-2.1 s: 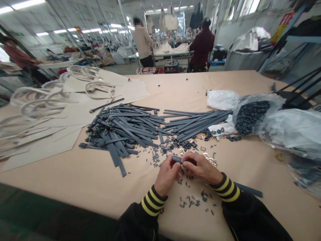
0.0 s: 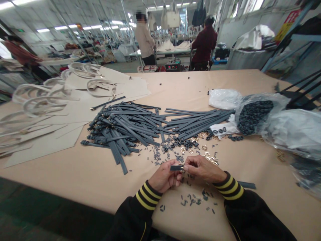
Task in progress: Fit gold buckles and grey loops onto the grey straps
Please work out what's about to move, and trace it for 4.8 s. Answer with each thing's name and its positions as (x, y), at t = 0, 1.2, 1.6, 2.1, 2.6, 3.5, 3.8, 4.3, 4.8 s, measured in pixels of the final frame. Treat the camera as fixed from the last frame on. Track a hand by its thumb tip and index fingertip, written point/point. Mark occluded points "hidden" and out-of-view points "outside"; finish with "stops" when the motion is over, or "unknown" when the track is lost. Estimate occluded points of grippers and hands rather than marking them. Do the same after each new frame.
grey strap: (213, 177) (212, 176) (206, 168) (201, 165) (202, 165) (209, 165) (208, 166) (205, 161) (205, 161)
gold buckle: (183, 168) (174, 164) stops
small grey loop: hidden hidden (162, 147) (190, 152) (191, 175) (207, 208) (199, 181) (184, 164) (183, 165)
right hand: (185, 168)/(189, 172) (186, 168)/(188, 174) (165, 149)/(165, 147) (193, 152)/(189, 151) (193, 155)/(191, 156) (211, 214)/(203, 208) (198, 184)/(200, 183) (185, 166)/(189, 165) (181, 167)/(184, 166)

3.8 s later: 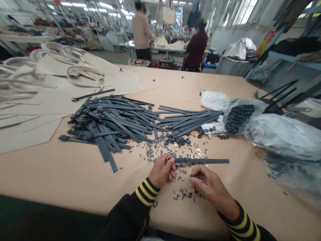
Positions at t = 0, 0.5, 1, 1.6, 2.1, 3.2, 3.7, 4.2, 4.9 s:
grey strap: (201, 161) (198, 157) (198, 157) (200, 157) (186, 165) hidden hidden hidden hidden
small grey loop: (192, 176) (178, 160) (176, 161) (176, 161) (178, 163) hidden hidden hidden hidden
right hand: (191, 179)/(193, 178) (179, 162)/(183, 162) (176, 163)/(178, 162) (178, 163)/(178, 167) (186, 167)/(191, 175) unknown

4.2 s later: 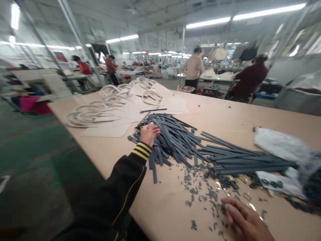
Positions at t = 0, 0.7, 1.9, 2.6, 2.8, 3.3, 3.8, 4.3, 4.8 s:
grey strap: hidden (227, 170) (220, 196) outside (270, 239) (259, 229) (260, 231) (267, 237) (270, 239)
small grey loop: hidden hidden hidden hidden hidden (208, 189) (214, 193) (222, 203) (224, 204)
left hand: (157, 126)/(159, 128) (193, 166)/(194, 168) (206, 181)/(205, 190) (211, 185)/(210, 196) (211, 184)/(211, 196) (212, 186)/(208, 194) (213, 193)/(213, 192) (219, 204)/(220, 215) (223, 206)/(225, 214)

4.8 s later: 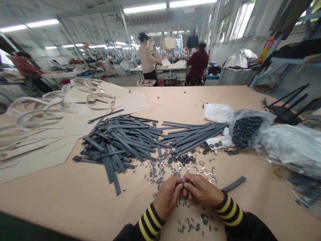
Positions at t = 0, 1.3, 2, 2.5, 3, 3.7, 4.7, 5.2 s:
grey strap: (213, 191) (221, 189) (218, 188) (214, 186) (220, 185) (218, 187) stops
small grey loop: (182, 182) (183, 170) (182, 178) (192, 183) (196, 170) (195, 175) stops
left hand: (181, 185)/(185, 189) (177, 168)/(175, 170) (182, 178)/(180, 180) (179, 174)/(178, 182) (179, 165)/(181, 168) (186, 173)/(184, 176) (184, 176)/(184, 183) (181, 174)/(181, 177)
right hand: (185, 185)/(185, 190) (187, 171)/(191, 181) (185, 180)/(185, 182) (192, 183)/(192, 186) (195, 172)/(197, 173) (188, 175)/(189, 177) (187, 177)/(187, 179) (186, 178)/(187, 180)

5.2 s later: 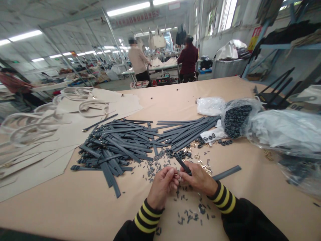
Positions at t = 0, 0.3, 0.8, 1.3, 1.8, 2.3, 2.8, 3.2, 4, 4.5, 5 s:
grey strap: (212, 179) (211, 180) (214, 181) (209, 181) (209, 181) (208, 182) (207, 181) (207, 183) (210, 188) (208, 188) (208, 182)
gold buckle: (177, 175) (176, 173) (177, 172) (171, 172) (175, 178) (177, 178) (176, 176) (178, 175) (179, 173) (175, 181) hidden
left hand: (175, 170)/(176, 172) (175, 171)/(176, 170) (173, 171)/(175, 169) (171, 172)/(172, 170) (175, 175)/(173, 175) (178, 174)/(175, 176) (172, 172)/(175, 174) (177, 177)/(178, 178) (174, 177)/(177, 175) (177, 185)/(175, 182) (177, 170)/(173, 173)
right hand: (181, 173)/(182, 175) (180, 174)/(181, 174) (184, 172)/(181, 178) (184, 179)/(182, 186) (184, 181)/(185, 191) (179, 179)/(177, 178) (180, 178)/(178, 180) (178, 178)/(182, 175) (179, 175)/(182, 178) (179, 184)/(183, 186) (182, 178)/(185, 185)

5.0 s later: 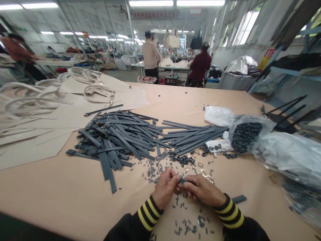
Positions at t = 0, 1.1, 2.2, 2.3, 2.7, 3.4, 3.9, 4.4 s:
grey strap: (213, 194) (200, 184) (206, 184) (206, 182) (205, 183) (202, 186) (196, 190) (196, 191)
gold buckle: hidden (172, 177) (175, 179) (173, 178) (173, 179) (173, 180) (176, 182) (176, 184)
small grey loop: hidden (191, 163) (180, 182) (179, 180) (175, 181) (184, 184) (185, 187) (185, 188)
left hand: (181, 175)/(175, 178) (179, 175)/(176, 179) (181, 179)/(178, 184) (180, 177)/(177, 184) (177, 174)/(176, 185) (182, 181)/(179, 185) (183, 184)/(180, 186) (184, 187)/(181, 188)
right hand: (185, 184)/(187, 193) (192, 166)/(194, 167) (180, 184)/(182, 183) (179, 182)/(180, 182) (176, 178)/(176, 179) (194, 180)/(192, 175) (189, 191)/(194, 203) (189, 190)/(193, 199)

